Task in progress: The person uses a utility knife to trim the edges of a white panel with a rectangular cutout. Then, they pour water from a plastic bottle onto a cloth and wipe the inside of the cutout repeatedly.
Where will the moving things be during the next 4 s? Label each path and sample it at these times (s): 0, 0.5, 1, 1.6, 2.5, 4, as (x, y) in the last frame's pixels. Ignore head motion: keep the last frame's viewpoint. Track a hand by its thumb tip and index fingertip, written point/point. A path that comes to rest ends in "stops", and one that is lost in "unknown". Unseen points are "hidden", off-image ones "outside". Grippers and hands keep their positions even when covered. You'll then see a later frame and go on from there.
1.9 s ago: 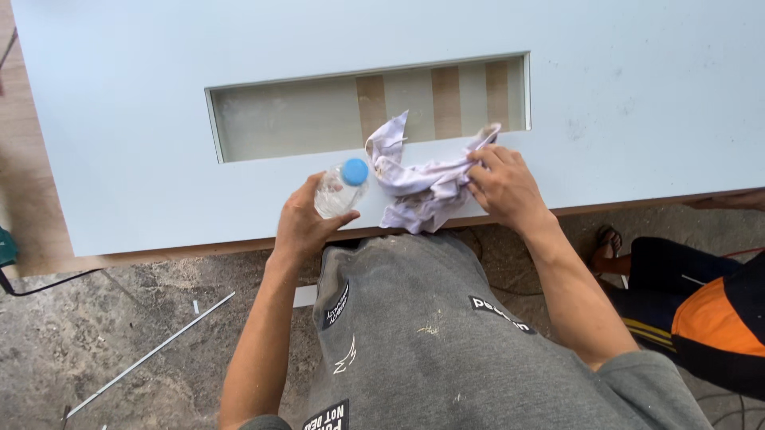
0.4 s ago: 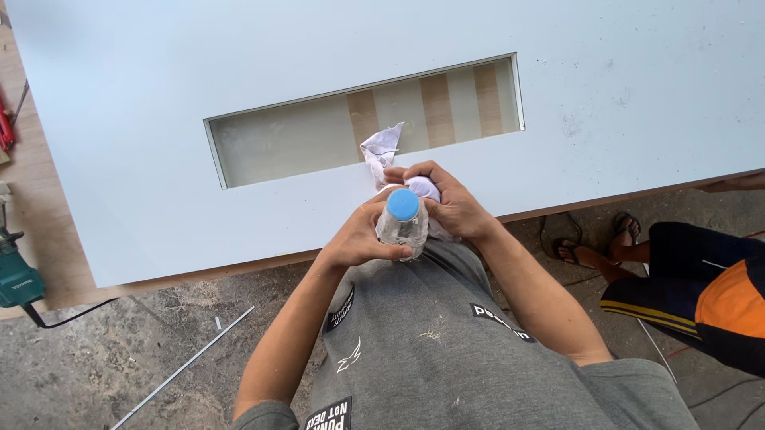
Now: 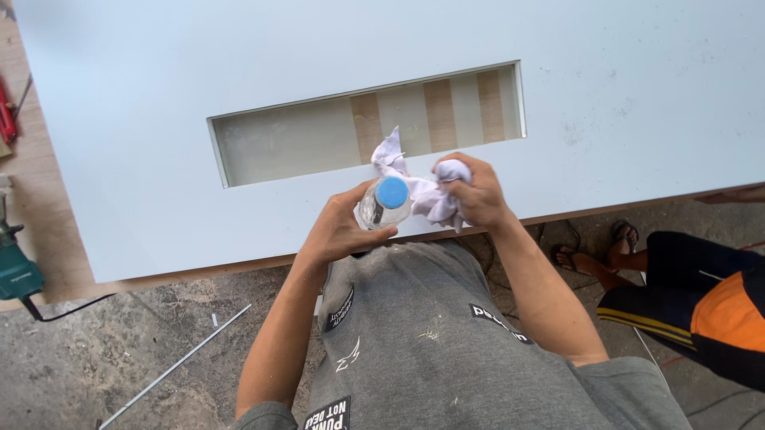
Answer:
clear plastic bottle with blue cap: (382, 204) (384, 201) (369, 216) (398, 236) (457, 212) (372, 215)
pale lilac cloth rag: (424, 190) (432, 210) (422, 196) (471, 176) (530, 220) (436, 212)
left hand: (400, 238)/(392, 188) (374, 224)/(370, 174) (384, 250)/(383, 205) (400, 272)/(411, 204) (427, 336)/(522, 227) (370, 247)/(361, 210)
right hand: (441, 190)/(432, 175) (448, 180)/(443, 168) (441, 190)/(442, 176) (514, 173)/(517, 152) (487, 240)/(507, 185) (434, 189)/(439, 174)

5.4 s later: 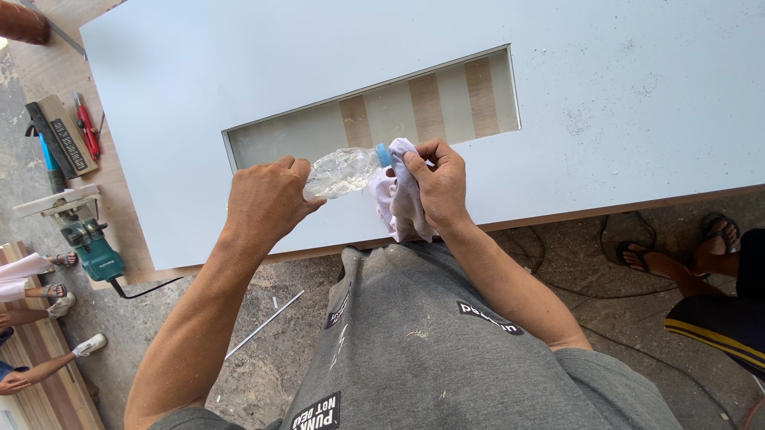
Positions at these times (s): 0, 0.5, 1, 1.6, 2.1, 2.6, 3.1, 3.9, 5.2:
clear plastic bottle with blue cap: (329, 176) (326, 176) (321, 178) (302, 184) (144, 215) (148, 215) (140, 207) stops
pale lilac cloth rag: (400, 195) (399, 194) (398, 196) (388, 196) (568, 149) (513, 116) (511, 123) (485, 131) (431, 114)
left hand: (323, 202)/(300, 182) (315, 201)/(299, 177) (309, 204)/(296, 179) (300, 204)/(286, 177) (170, 209)/(137, 206) (193, 201)/(188, 228) (186, 249)/(192, 234) (189, 236)/(205, 230) (194, 228)/(212, 221)
right hand: (400, 152)/(405, 156) (399, 151)/(403, 155) (396, 154)/(401, 157) (428, 152)/(430, 156) (469, 113)/(460, 108) (408, 126)/(406, 129) (413, 130)/(414, 128) (400, 144)/(399, 144) (355, 135)/(354, 135)

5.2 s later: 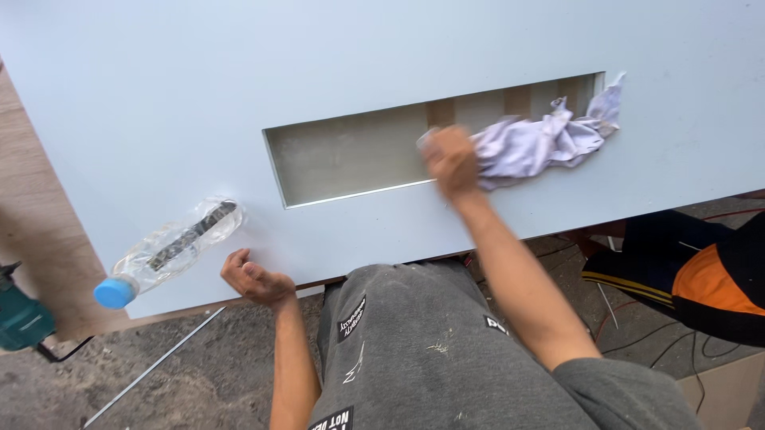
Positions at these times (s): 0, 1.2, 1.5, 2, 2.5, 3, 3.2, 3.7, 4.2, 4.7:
pale lilac cloth rag: (535, 143) (589, 141) (497, 140) (402, 151) (498, 121) (405, 161) (416, 157) (547, 112) (515, 127) (539, 115)
left hand: (242, 270)/(247, 255) (258, 270)/(266, 258) (263, 252)/(267, 249) (269, 244)/(270, 247) (309, 221)/(286, 226) (315, 228)/(291, 235) (314, 230)/(293, 234) (307, 223)/(287, 225) (309, 225)/(291, 228) (314, 218)/(290, 227)
right hand: (428, 150)/(431, 151) (537, 114)/(544, 107) (400, 127)/(397, 116) (290, 205)/(285, 201) (438, 180)/(432, 178) (295, 217)/(299, 215) (311, 208)/(317, 209) (474, 177)/(473, 173) (418, 191)/(419, 187) (453, 181)/(455, 182)

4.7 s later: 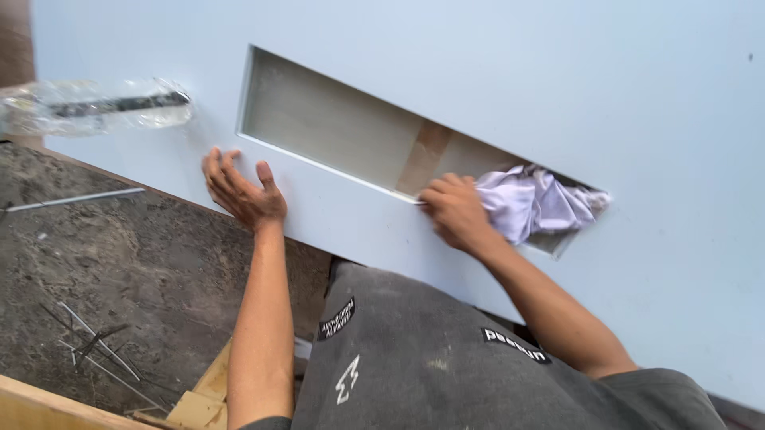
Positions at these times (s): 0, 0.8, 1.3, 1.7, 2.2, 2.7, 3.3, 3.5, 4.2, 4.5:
pale lilac cloth rag: (534, 203) (517, 199) (524, 206) (570, 220) (605, 230) (531, 190) (549, 200) (521, 191) (511, 194) (569, 206)
left hand: (266, 166)/(242, 159) (288, 168)/(244, 158) (286, 165)/(242, 158) (284, 169)/(242, 159) (273, 168)/(242, 158) (263, 165)/(240, 155) (266, 166)/(245, 155) (266, 167)/(244, 156) (255, 171)/(245, 153) (251, 173)/(253, 159)
right hand: (422, 211)/(423, 213) (396, 206)/(402, 206) (403, 207)/(408, 210) (500, 247)/(504, 247) (530, 249)/(523, 245) (400, 193)/(404, 198) (443, 210)/(442, 215) (385, 187)/(387, 193) (401, 199)/(399, 199) (496, 239)/(491, 236)

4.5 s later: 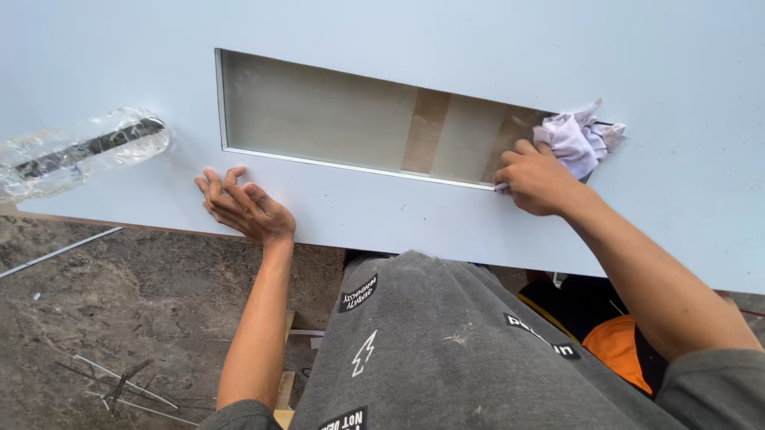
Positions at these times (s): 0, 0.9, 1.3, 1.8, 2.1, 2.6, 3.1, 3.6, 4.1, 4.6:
pale lilac cloth rag: (575, 141) (531, 149) (538, 146) (504, 155) (538, 150) (541, 149) (557, 148) (640, 180) (685, 175) (697, 165)
left hand: (247, 185)/(243, 169) (244, 184)/(250, 176) (245, 182)/(250, 175) (250, 177)/(251, 173) (248, 177)/(249, 174) (248, 181)/(250, 177) (358, 178)/(347, 158) (502, 200)/(502, 187) (549, 199)/(555, 196) (551, 175)/(552, 174)
right hand: (507, 191)/(502, 189) (404, 175)/(404, 176) (431, 180)/(433, 178) (383, 169)/(386, 174) (438, 182)/(441, 180) (448, 188)/(451, 183) (475, 182)/(479, 180) (643, 228)/(650, 219) (572, 187)/(569, 182) (582, 187)/(572, 191)

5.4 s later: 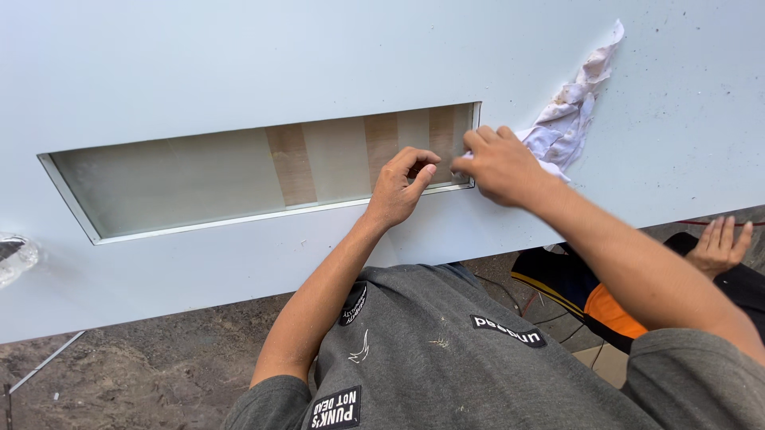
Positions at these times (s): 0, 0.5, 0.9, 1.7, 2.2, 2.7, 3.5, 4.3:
pale lilac cloth rag: (565, 122) (573, 110) (563, 129) (571, 121) (574, 126) (578, 122) (475, 168) (245, 173)
left hand: (434, 166)/(438, 161) (433, 162)/(438, 156) (430, 165)/(435, 160) (435, 168)/(438, 160) (436, 170)/(439, 162) (439, 198)/(444, 190) (121, 281)/(115, 276) (51, 270)/outside
right hand: (466, 168)/(459, 171) (481, 154)/(475, 157) (474, 185)/(468, 183) (472, 171)/(462, 179) (474, 164)/(462, 172) (535, 115)/(535, 101) (354, 148)/(355, 128) (82, 173)/(79, 154)

